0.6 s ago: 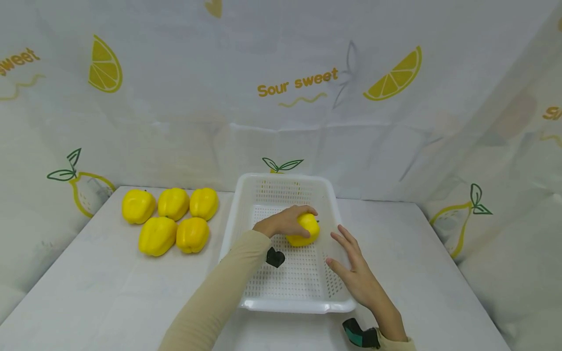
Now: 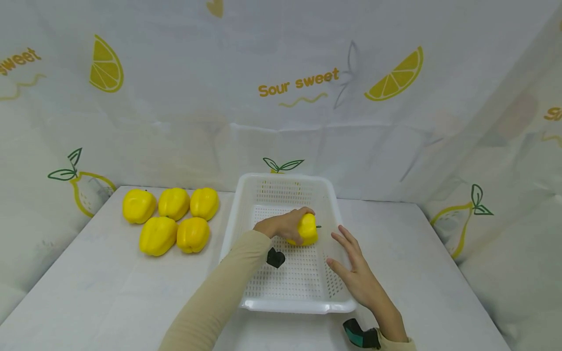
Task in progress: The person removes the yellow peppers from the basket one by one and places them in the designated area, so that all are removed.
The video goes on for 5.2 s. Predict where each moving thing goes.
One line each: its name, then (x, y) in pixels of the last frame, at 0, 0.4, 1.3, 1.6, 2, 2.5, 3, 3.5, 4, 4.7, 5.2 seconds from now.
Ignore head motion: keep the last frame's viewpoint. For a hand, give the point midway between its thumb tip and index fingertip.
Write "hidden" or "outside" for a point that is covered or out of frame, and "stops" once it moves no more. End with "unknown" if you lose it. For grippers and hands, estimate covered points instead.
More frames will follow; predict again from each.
yellow bell pepper: (302, 230) (301, 232) (300, 232) (301, 228) (302, 226) (299, 219) (294, 210) (288, 201) (276, 195) (250, 195) (231, 195)
left hand: (315, 230) (319, 237) (316, 238) (317, 233) (318, 229) (316, 222) (309, 213) (300, 203) (288, 196) (261, 194) (243, 191)

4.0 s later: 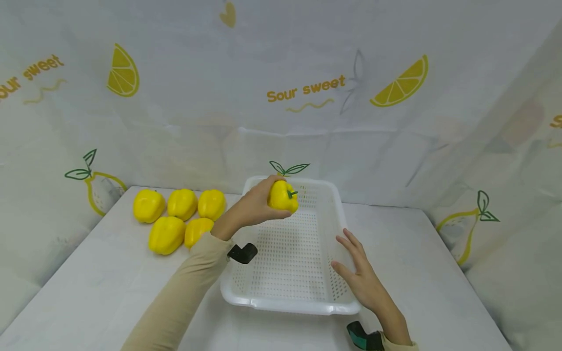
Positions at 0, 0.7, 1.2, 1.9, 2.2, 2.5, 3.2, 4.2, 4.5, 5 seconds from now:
yellow bell pepper: (282, 197) (256, 197) (239, 197) (219, 205) (206, 205) (192, 205) (159, 208) (129, 224) (128, 235) (128, 240)
left hand: (294, 198) (267, 195) (250, 192) (229, 198) (215, 198) (202, 198) (169, 200) (136, 212) (133, 221) (134, 226)

